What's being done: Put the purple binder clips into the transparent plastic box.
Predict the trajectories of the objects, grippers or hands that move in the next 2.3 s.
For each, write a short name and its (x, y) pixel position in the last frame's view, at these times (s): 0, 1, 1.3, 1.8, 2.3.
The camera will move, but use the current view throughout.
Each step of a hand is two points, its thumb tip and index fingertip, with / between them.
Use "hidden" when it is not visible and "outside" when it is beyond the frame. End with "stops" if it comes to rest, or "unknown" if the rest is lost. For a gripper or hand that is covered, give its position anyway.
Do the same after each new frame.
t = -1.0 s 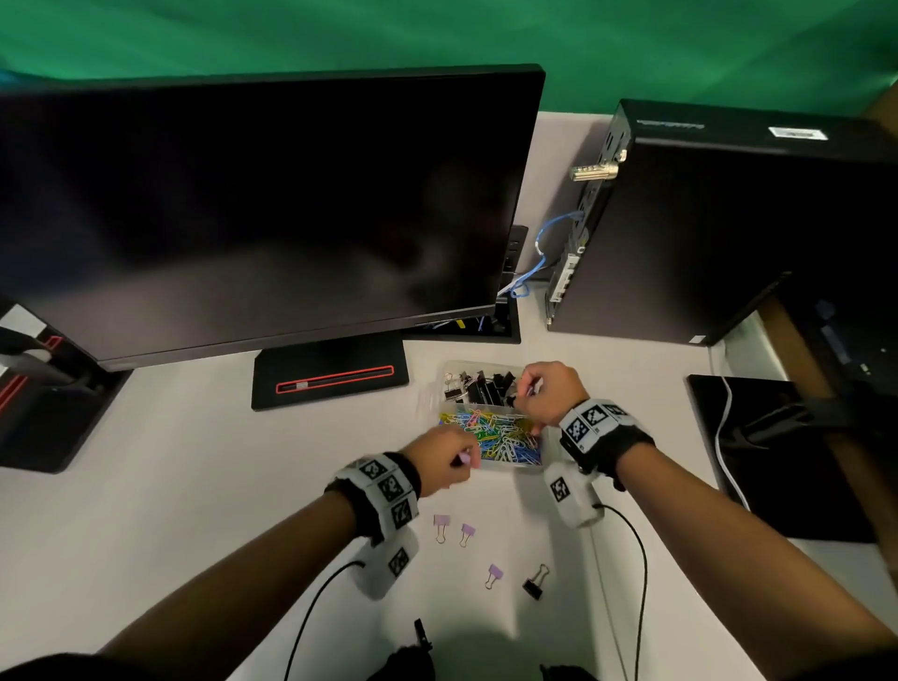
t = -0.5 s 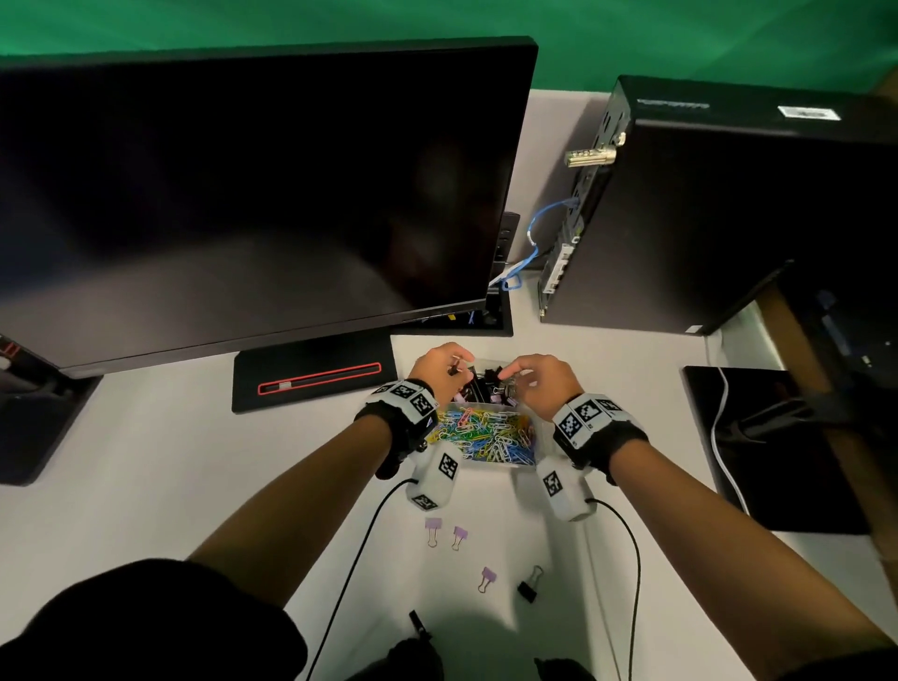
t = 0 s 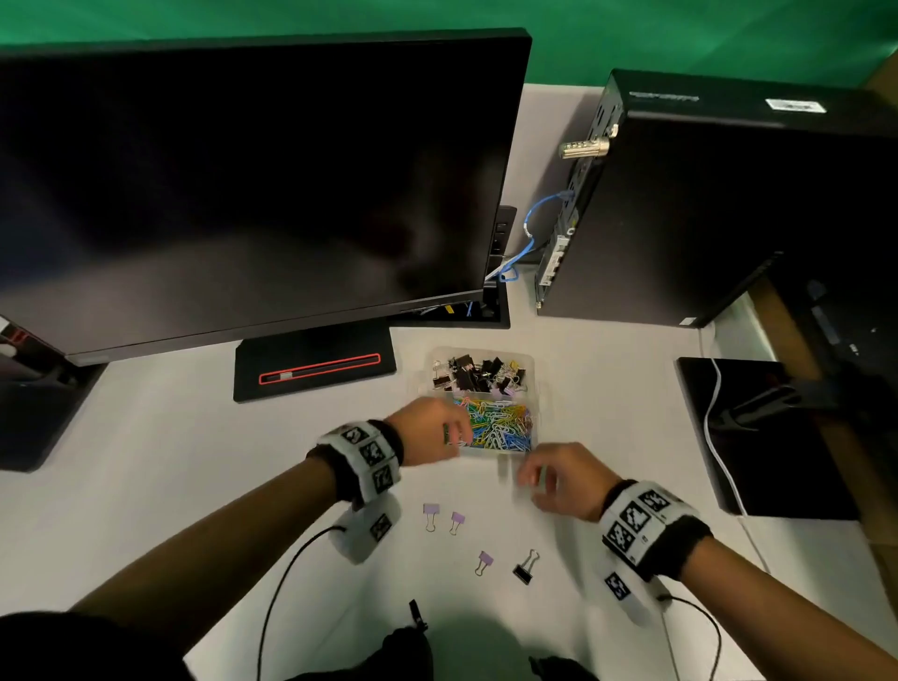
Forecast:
purple binder clip: (457, 521) (447, 514) (444, 513) (443, 515) (467, 446)
purple binder clip: (484, 560) (484, 560) (485, 561) (495, 500) (512, 373)
black binder clip: (525, 569) (511, 543) (516, 549) (519, 487) hidden
left hand: (459, 444)/(470, 437) (444, 521)/(453, 508) (439, 514)/(450, 505) (429, 512)/(448, 514) (460, 446)/(474, 441)
right hand: (534, 499)/(518, 488) (496, 555)/(492, 539) (498, 565)/(475, 545) (499, 509)/(491, 502) (521, 377)/(510, 371)

